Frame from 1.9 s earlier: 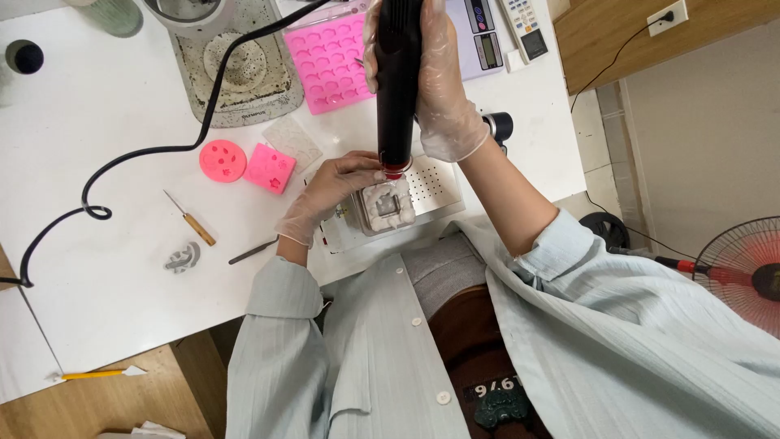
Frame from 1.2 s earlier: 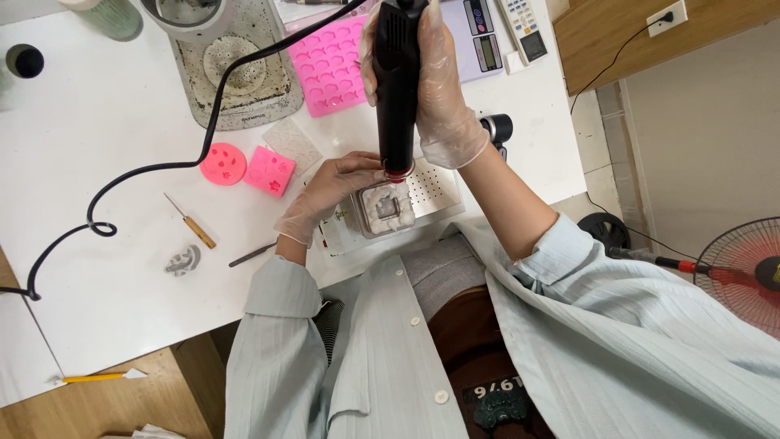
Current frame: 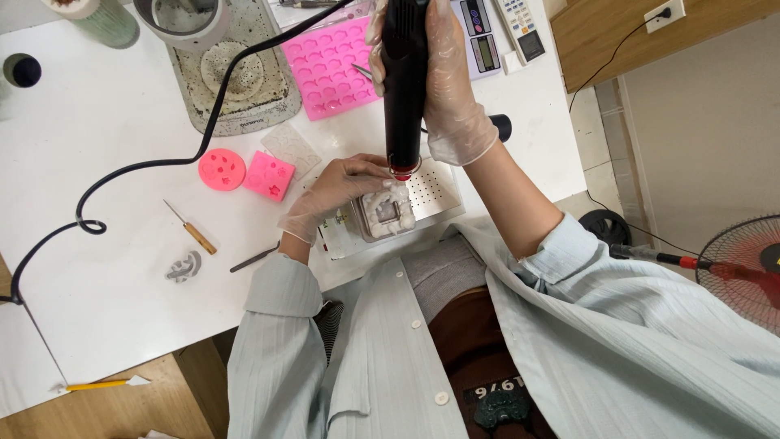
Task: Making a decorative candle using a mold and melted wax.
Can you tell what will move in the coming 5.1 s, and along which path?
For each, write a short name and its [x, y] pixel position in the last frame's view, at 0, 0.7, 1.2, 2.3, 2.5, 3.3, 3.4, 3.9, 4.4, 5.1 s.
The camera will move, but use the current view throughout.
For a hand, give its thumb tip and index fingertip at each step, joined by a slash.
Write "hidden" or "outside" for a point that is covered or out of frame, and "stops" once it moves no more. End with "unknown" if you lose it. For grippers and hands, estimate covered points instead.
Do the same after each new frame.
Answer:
black heat gun with red nozzle: [405, 83] [401, 80] [407, 77] [408, 77] [406, 79] [396, 77] [392, 72] [386, 69] [382, 64] [369, 54]
left hand: [384, 187]/[389, 179] [390, 188]/[383, 184] [389, 184]/[377, 179] [386, 185]/[374, 172] [374, 181]/[372, 174] [376, 180]/[372, 173] [374, 178]/[368, 173] [368, 173]/[362, 173] [368, 175]/[358, 165] [364, 174]/[359, 167]
right hand: [451, 9]/[385, 20] [438, 12]/[383, 20] outside/[388, 13] outside/[382, 6] outside/[382, 11] outside/[370, 6] outside/[366, 1] outside/[361, 4] outside/[356, 4] outside

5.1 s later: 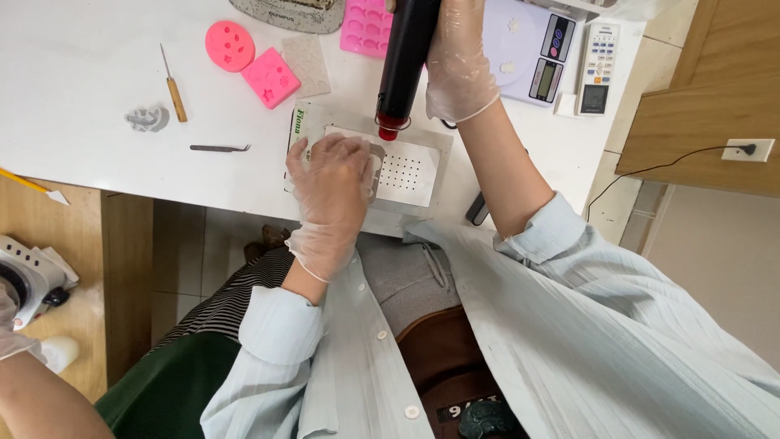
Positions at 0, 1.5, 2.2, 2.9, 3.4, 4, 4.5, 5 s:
black heat gun with red nozzle: [407, 49] [455, 54] [448, 53] [441, 29] [407, 58] stops
small white wax decoration: hidden hidden hidden hidden [355, 66] [399, 199] [415, 220] [420, 226]
left hand: [368, 166]/[366, 157] [314, 142]/[307, 124] [400, 87]/[410, 81] [386, 90]/[394, 89] [360, 75]/[362, 49] [386, 199]/[392, 185] [406, 217]/[402, 200] [418, 226]/[415, 213]
right hand: outside outside [395, 19]/[417, 23] [393, 29]/outside [409, 20]/outside [424, 213]/[427, 175] [425, 234]/[420, 211] [423, 241]/[416, 224]

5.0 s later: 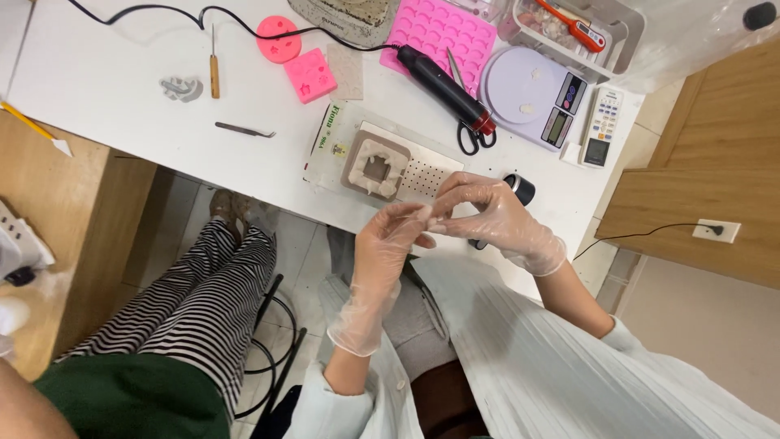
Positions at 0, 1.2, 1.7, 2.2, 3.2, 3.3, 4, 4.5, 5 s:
black heat gun with red nozzle: [445, 89] [445, 89] [445, 89] [445, 89] [445, 89] [445, 89] [445, 89] [445, 89] [452, 65]
small white wax decoration: [431, 222] [389, 146] [388, 143] [390, 140] [386, 144] [387, 144] [389, 144] hidden hidden
left hand: [431, 222]/[424, 214] [384, 192]/[324, 137] [385, 191]/[320, 141] [389, 191]/[334, 144] [387, 180]/[377, 147] [386, 179]/[381, 147] [380, 186]/[386, 148] [381, 188]/[391, 149] [384, 188]/[396, 151]
right hand: [435, 234]/[430, 218] [401, 152]/[389, 137] [403, 149]/[388, 134] [403, 146]/[392, 133] [401, 151]/[389, 136] [402, 151]/[390, 136] [404, 148]/[392, 132] [448, 101]/[463, 43] [452, 91]/[461, 44]

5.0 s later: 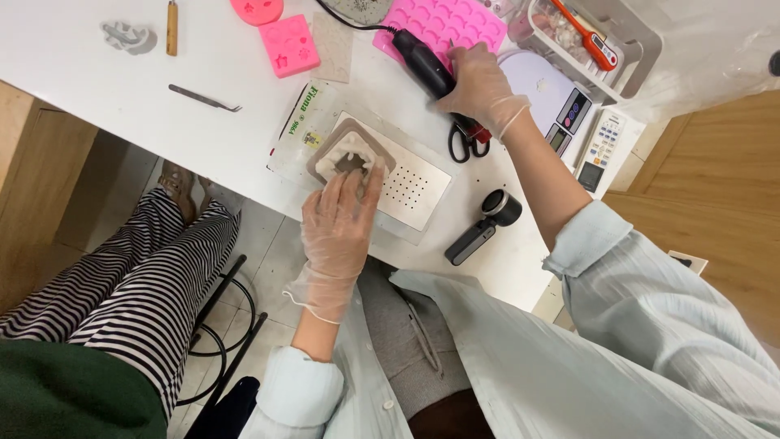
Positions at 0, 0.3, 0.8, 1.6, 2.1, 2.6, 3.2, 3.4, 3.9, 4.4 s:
black heat gun with red nozzle: [441, 83] [448, 77] [472, 53] [435, 20] [391, 17] [388, 27] [391, 21] stops
right hand: [438, 104]/[451, 58] [429, 86]/[442, 39] outside/[439, 26] outside outside outside outside outside outside outside

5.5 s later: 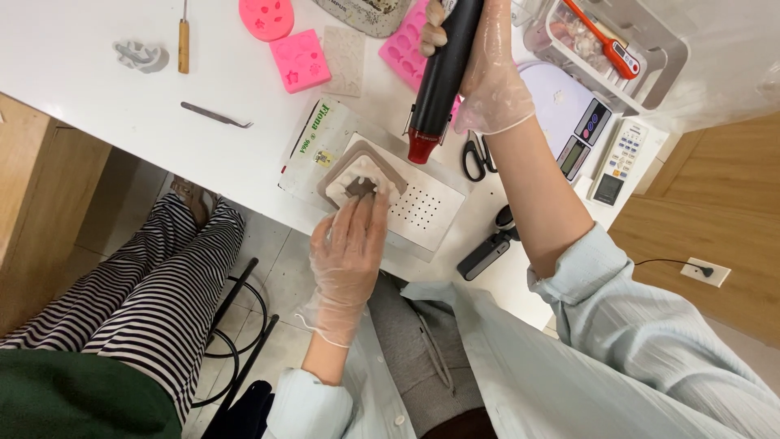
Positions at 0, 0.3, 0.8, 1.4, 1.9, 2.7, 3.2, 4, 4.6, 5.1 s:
black heat gun with red nozzle: [445, 63] [462, 57] [473, 37] [460, 55] [423, 80] stops
square white wax frame: [361, 187] [361, 187] [361, 187] [361, 187] [361, 187] [321, 170] [316, 171] [325, 169] [326, 174] [333, 181]
square grey-brown mold: [362, 182] [362, 182] [362, 182] [362, 182] [362, 182] [321, 164] [313, 164] [318, 164] [317, 169] [327, 187]
left hand: [372, 221]/[382, 191] [383, 216]/[370, 192] [288, 219]/[229, 199] [292, 238]/[274, 217] [301, 206]/[287, 167] [292, 196]/[292, 165] [293, 199]/[287, 163] [296, 196]/[287, 160] [292, 196]/[285, 159] [294, 198]/[295, 163]
right hand: outside/[450, 2] outside/[450, 7] [443, 16]/outside [425, 36]/[463, 2] [404, 195]/[399, 169] [374, 180]/[369, 162] [367, 181]/[366, 158] [370, 179]/[370, 159] [377, 187]/[387, 147] [315, 232]/[378, 146]

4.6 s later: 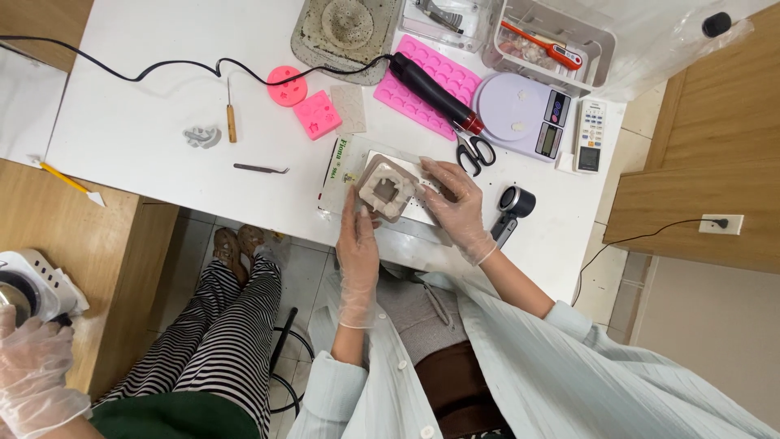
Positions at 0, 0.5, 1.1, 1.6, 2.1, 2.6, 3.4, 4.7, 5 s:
square white wax frame: [386, 190] [391, 193] [412, 217] [416, 224] [413, 214] [413, 214] [421, 196] [426, 215] [454, 231]
square grey-brown mold: [386, 188] [397, 200] [435, 248] [466, 284] [482, 256] stops
left hand: [363, 211]/[352, 186] [364, 212]/[359, 187] [381, 246]/[372, 218] [400, 272]/[380, 249] [403, 277]/[388, 257] [401, 258]/[395, 239] [392, 230]/[392, 212] [393, 222]/[402, 201] [418, 230]/[434, 208]
right hand: [421, 191]/[423, 162] [384, 232]/[417, 163] [418, 244]/[428, 175] [419, 251]/[424, 187] [412, 208]/[407, 198] [412, 194]/[410, 185] [417, 185]/[414, 174] [431, 209]/[426, 196] [461, 226]/[456, 212]

